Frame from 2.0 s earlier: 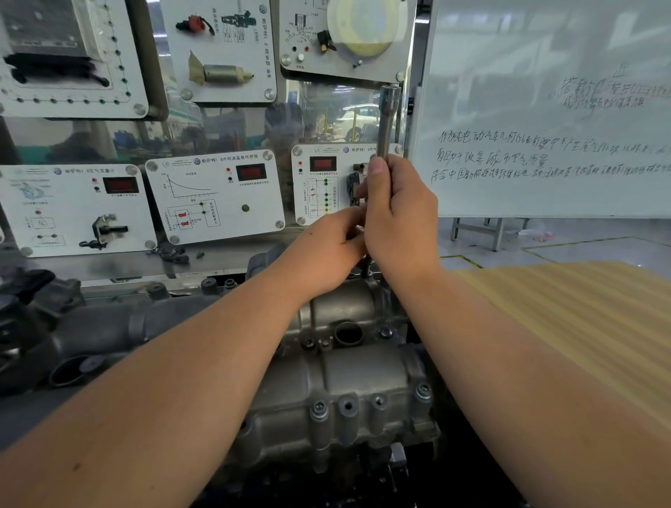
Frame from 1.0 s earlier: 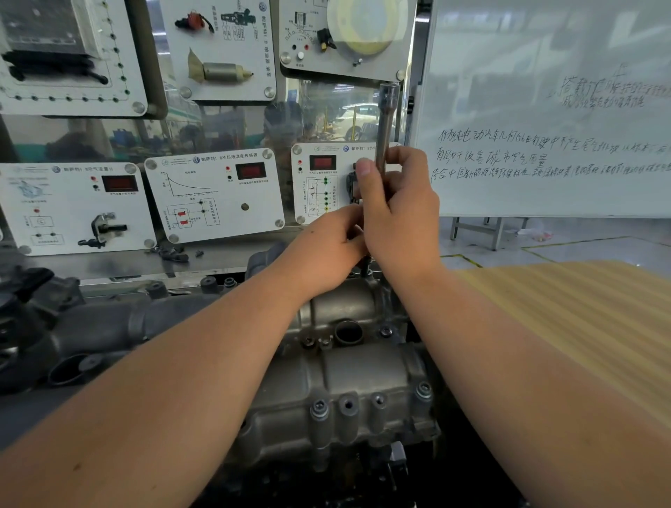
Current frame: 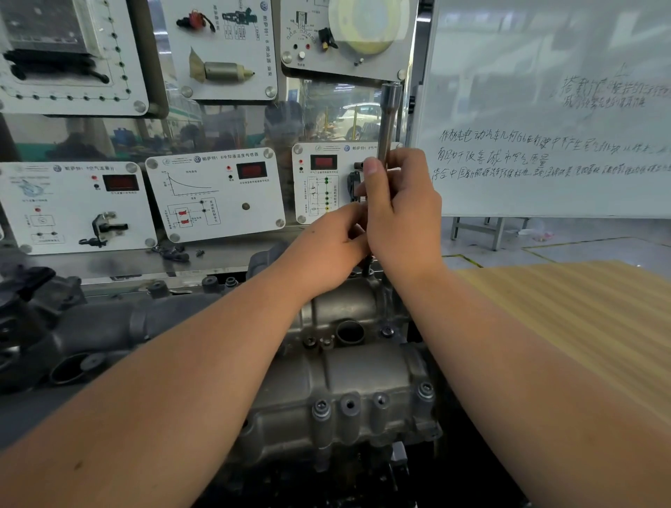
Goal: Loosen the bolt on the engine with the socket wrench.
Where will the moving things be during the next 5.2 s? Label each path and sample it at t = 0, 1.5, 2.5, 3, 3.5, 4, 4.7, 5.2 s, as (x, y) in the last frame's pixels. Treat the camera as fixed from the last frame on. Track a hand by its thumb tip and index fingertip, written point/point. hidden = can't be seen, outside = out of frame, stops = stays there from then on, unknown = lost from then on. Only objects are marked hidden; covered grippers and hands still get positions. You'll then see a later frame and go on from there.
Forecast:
right hand: (371, 160)/(376, 163) (375, 159)/(377, 167) (371, 162)/(375, 167) (370, 161)/(371, 168) stops

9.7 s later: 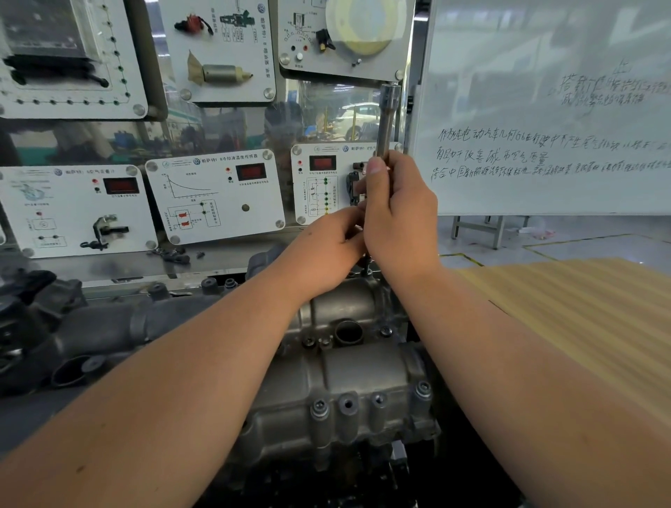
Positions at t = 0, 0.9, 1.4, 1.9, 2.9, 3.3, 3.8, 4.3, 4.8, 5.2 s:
right hand: (373, 160)/(368, 163) (375, 159)/(363, 170) (370, 161)/(364, 165) (364, 161)/(364, 168) (359, 162)/(369, 159) (372, 161)/(365, 182) (365, 164)/(373, 161) (364, 164)/(372, 165) (369, 162)/(370, 165) (364, 162)/(374, 159)

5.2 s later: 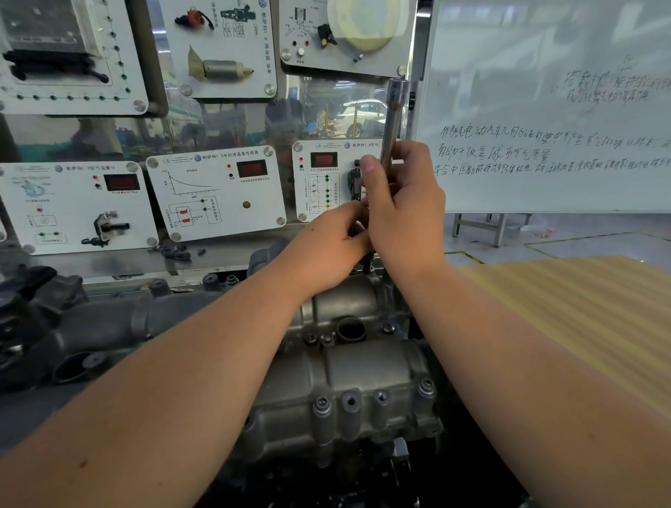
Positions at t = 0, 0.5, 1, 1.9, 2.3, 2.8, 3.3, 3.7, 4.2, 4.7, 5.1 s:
right hand: (367, 157)/(377, 154) (373, 156)/(372, 157) (371, 157)/(369, 166) (377, 157)/(368, 173) (373, 157)/(368, 160) (376, 154)/(370, 163) (378, 155)/(368, 166) (375, 156)/(374, 166) (378, 156)/(369, 167) (379, 156)/(369, 176) (371, 156)/(374, 165)

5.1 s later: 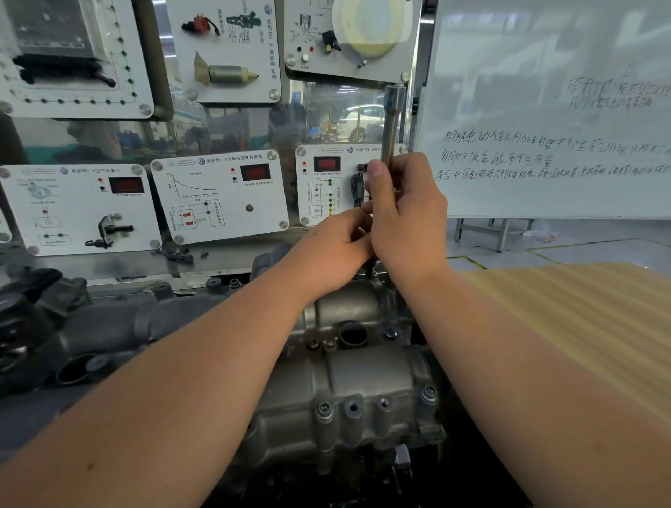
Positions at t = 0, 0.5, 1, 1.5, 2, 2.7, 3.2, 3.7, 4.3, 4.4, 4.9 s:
right hand: (374, 161)/(378, 171) (378, 160)/(374, 176) (381, 162)/(372, 171) (380, 161)/(368, 175) (379, 161)/(367, 181) (373, 163)/(378, 170) (377, 163)/(372, 171) (374, 164)/(368, 171) (378, 165)/(374, 195) stops

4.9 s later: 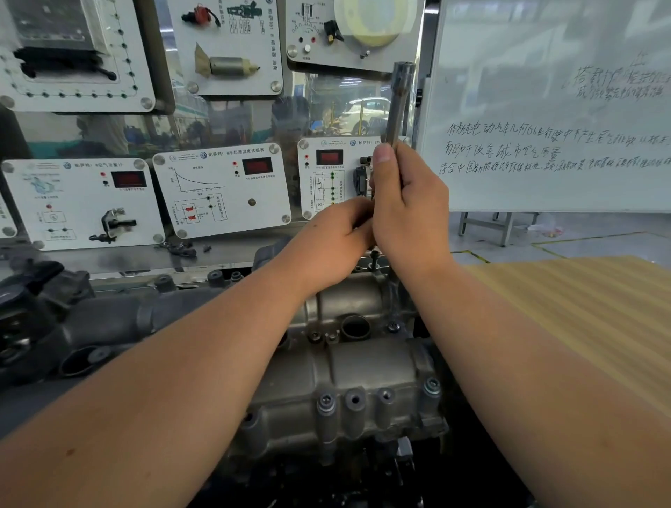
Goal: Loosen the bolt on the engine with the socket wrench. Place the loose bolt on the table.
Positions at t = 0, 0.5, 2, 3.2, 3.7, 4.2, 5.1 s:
steel socket wrench extension bar: (392, 134) (331, 146) hidden hidden (277, 151) (295, 156) (308, 173)
left hand: (378, 215)/(385, 227) (356, 193)/(362, 202) unknown
right hand: (384, 148)/(375, 184) (373, 204)/(378, 232) unknown

